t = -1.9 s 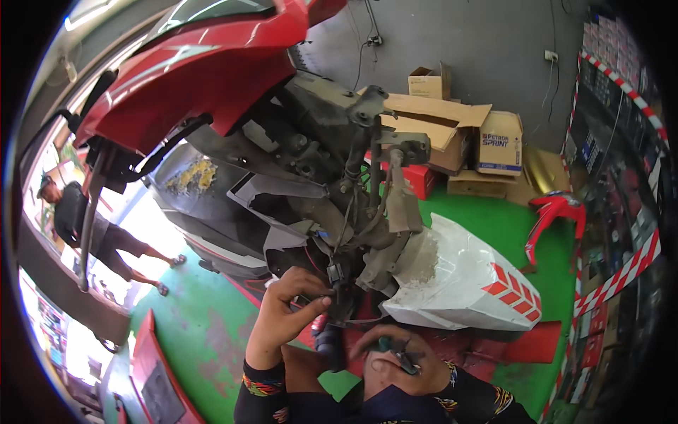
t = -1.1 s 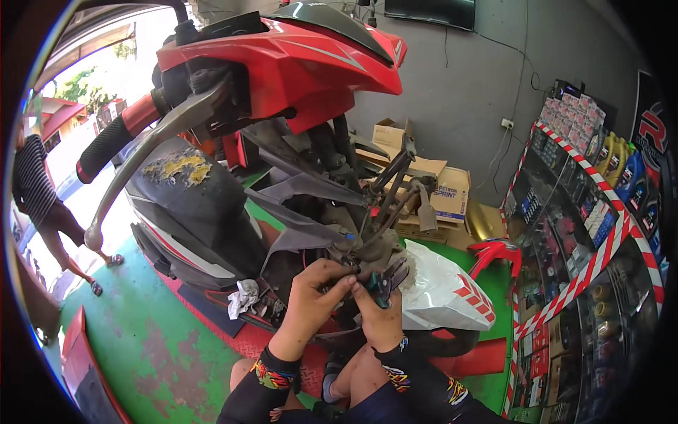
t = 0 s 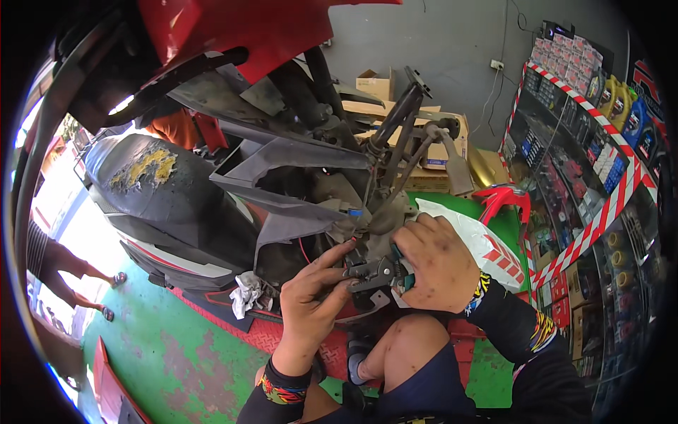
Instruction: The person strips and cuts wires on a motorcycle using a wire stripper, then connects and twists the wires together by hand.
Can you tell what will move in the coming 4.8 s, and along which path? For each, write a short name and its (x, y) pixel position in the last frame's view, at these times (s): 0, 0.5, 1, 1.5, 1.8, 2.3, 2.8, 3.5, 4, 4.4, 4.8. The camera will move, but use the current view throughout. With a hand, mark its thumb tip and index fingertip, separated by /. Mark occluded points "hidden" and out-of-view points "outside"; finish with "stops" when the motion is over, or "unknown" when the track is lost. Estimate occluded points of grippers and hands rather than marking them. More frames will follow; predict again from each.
left hand: (349, 284)/(348, 274) (349, 285)/(347, 272) (345, 288)/(346, 272) (344, 288)/(345, 274) (344, 288)/(344, 275) (344, 288)/(345, 274) (349, 286)/(346, 273) (361, 284)/(362, 273) stops
right hand: (407, 284)/(399, 242) (408, 284)/(400, 244) (409, 285)/(399, 244) (408, 284)/(398, 244) (407, 283)/(397, 242) (408, 283)/(399, 241) (406, 287)/(404, 244) (414, 289)/(416, 255) (413, 288)/(410, 255) stops

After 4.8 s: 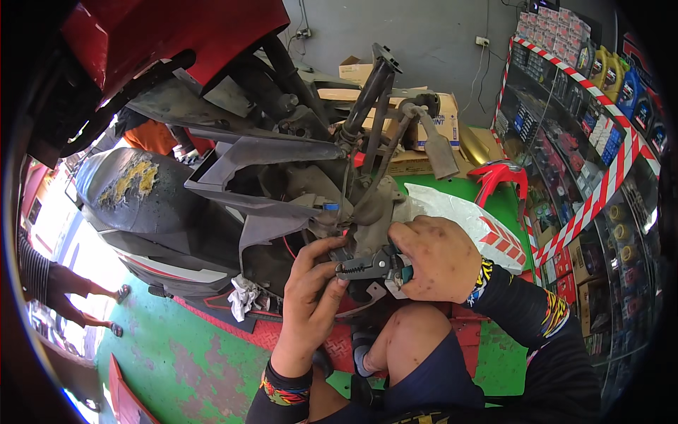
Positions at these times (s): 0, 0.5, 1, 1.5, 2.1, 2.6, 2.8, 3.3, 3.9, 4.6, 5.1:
wire stripper with teal handles: (381, 265) (381, 266) (380, 265) (379, 264) (378, 272) (384, 272) (388, 284) (399, 287) (403, 279) (405, 276) (398, 289)
left hand: (342, 278)/(346, 267) (345, 281)/(345, 266) (342, 278)/(344, 266) (341, 278)/(338, 268) (347, 283)/(345, 271) (348, 276)/(345, 274) (354, 275)/(349, 274) (360, 267)/(359, 261) (360, 266)/(359, 258) (359, 270)/(358, 262) (359, 273)/(358, 266)
right hand: (404, 279)/(400, 240) (400, 280)/(397, 240) (406, 278)/(399, 242) (403, 276)/(400, 240) (399, 290)/(400, 259) (391, 283)/(410, 269) (386, 315)/(394, 297) (393, 318)/(404, 317) (390, 302)/(401, 289) (395, 300)/(407, 289) (400, 318)/(398, 325)

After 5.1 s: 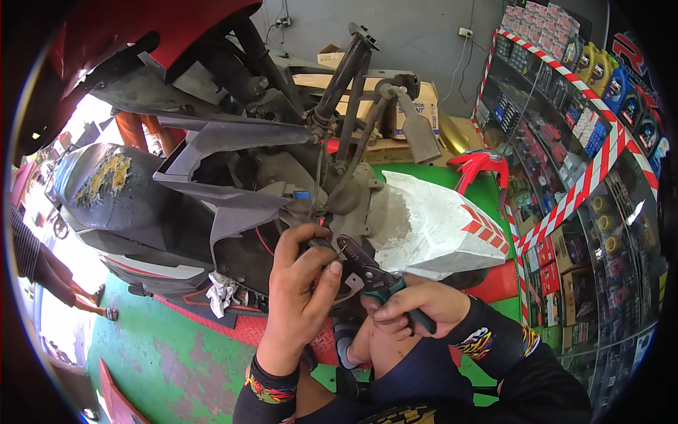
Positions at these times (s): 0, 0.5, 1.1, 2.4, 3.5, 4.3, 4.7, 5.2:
wire stripper with teal handles: (377, 282) (363, 290) (365, 289) (370, 270) (480, 191) (371, 278) (365, 277) (366, 279)
wiring harness with plastic connectors: (322, 246) (313, 252) (315, 252) (316, 254) (301, 263) (308, 260) stops
left hand: (335, 267)/(334, 259) (322, 276)/(322, 267) (324, 278)/(325, 268) (321, 279)/(328, 264) (313, 282)/(310, 282) (300, 269)/(309, 260) (289, 264)/(308, 264) (290, 270)/(304, 255)
right hand: (380, 312)/(379, 319) (353, 321)/(349, 309) (355, 324)/(351, 311) (382, 288)/(377, 241) (457, 221)/(457, 203) (384, 295)/(383, 248) (377, 294)/(379, 246) (376, 293)/(380, 247)

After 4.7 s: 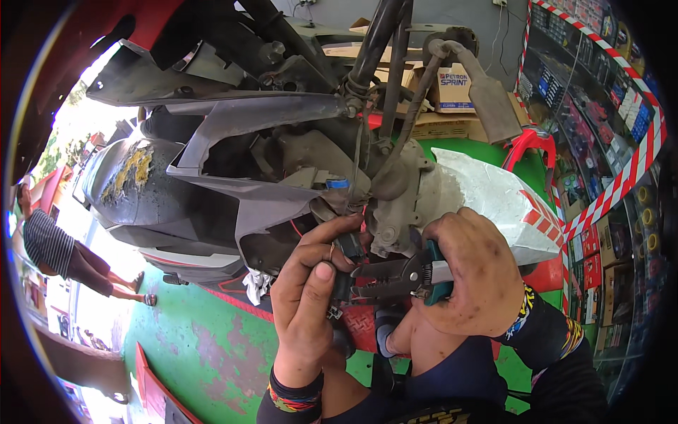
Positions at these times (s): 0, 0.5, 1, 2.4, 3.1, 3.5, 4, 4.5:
wire stripper with teal handles: (413, 276) (414, 278) (435, 294) (426, 313) (419, 311) (404, 324) (447, 280) (443, 290)
left hand: (325, 265)/(347, 263) (325, 273)/(343, 251) (407, 326)/(274, 254) (337, 332)/(331, 320) (390, 368)/(371, 335) (407, 346)/(377, 301) (322, 321)/(302, 295) (349, 295)/(344, 270)
right hand: (425, 295)/(431, 240) (424, 293)/(433, 241) (460, 287)/(457, 252) (431, 332)/(430, 286) (435, 324)/(438, 274) (423, 333)/(433, 300) (455, 311)/(455, 241) (459, 307)/(433, 247)

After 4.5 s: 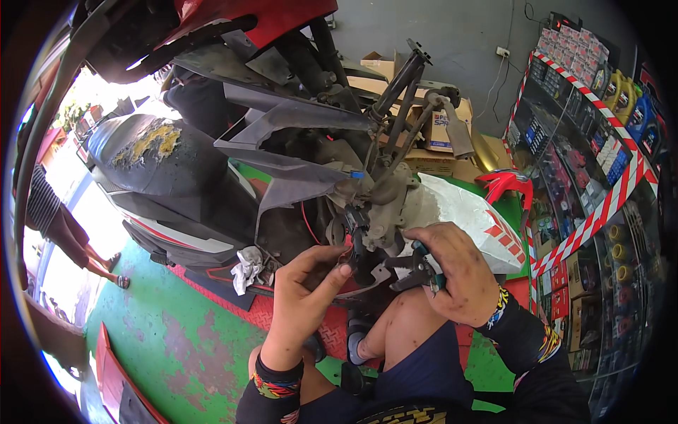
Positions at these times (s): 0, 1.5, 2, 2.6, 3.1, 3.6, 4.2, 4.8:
wire stripper with teal handles: (420, 270) (403, 283) (382, 313) (396, 307) (405, 300) (398, 272) (387, 283) (388, 298)
wiring harness with plastic connectors: (353, 246) (357, 262) (358, 257) (368, 257) (363, 256) (353, 263) (347, 266) (346, 269)
left hand: (345, 268)/(342, 251) (359, 290)/(352, 257) (354, 285)/(354, 264) (372, 284)/(370, 258) (365, 284)/(359, 255) (354, 287)/(335, 271) (345, 292)/(323, 276) (345, 293)/(321, 280)
right hand: (432, 288)/(414, 235) (376, 298)/(377, 263) (373, 298)/(367, 273) (382, 292)/(384, 271) (376, 282)/(383, 267) (398, 291)/(403, 242) (400, 299)/(402, 257) (385, 327)/(404, 276)

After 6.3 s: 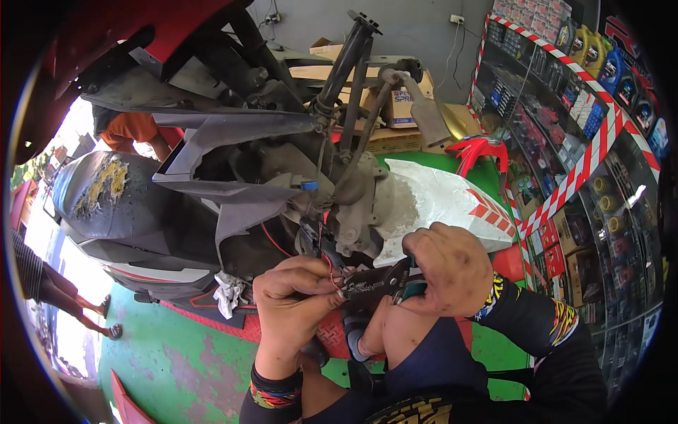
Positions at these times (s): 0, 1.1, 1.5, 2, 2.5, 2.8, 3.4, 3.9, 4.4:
wiring harness with plastic connectors: (337, 273) (333, 272) (331, 272) (331, 272) (333, 269) (332, 270) (303, 275) (312, 282) (311, 278)
left hand: (346, 297)/(331, 289) (343, 299)/(333, 288) (343, 301)/(331, 288) (346, 300)/(330, 286) (346, 290)/(352, 271) (343, 290)/(351, 277) (277, 308)/(310, 304) (309, 320)/(329, 301) (307, 309)/(330, 295)
right hand: (406, 298)/(403, 242) (411, 295)/(406, 245) (415, 295)/(402, 241) (415, 297)/(400, 240) (398, 312)/(395, 254) (386, 324)/(384, 279) (404, 314)/(396, 267) (414, 310)/(411, 269) (409, 314)/(395, 255)

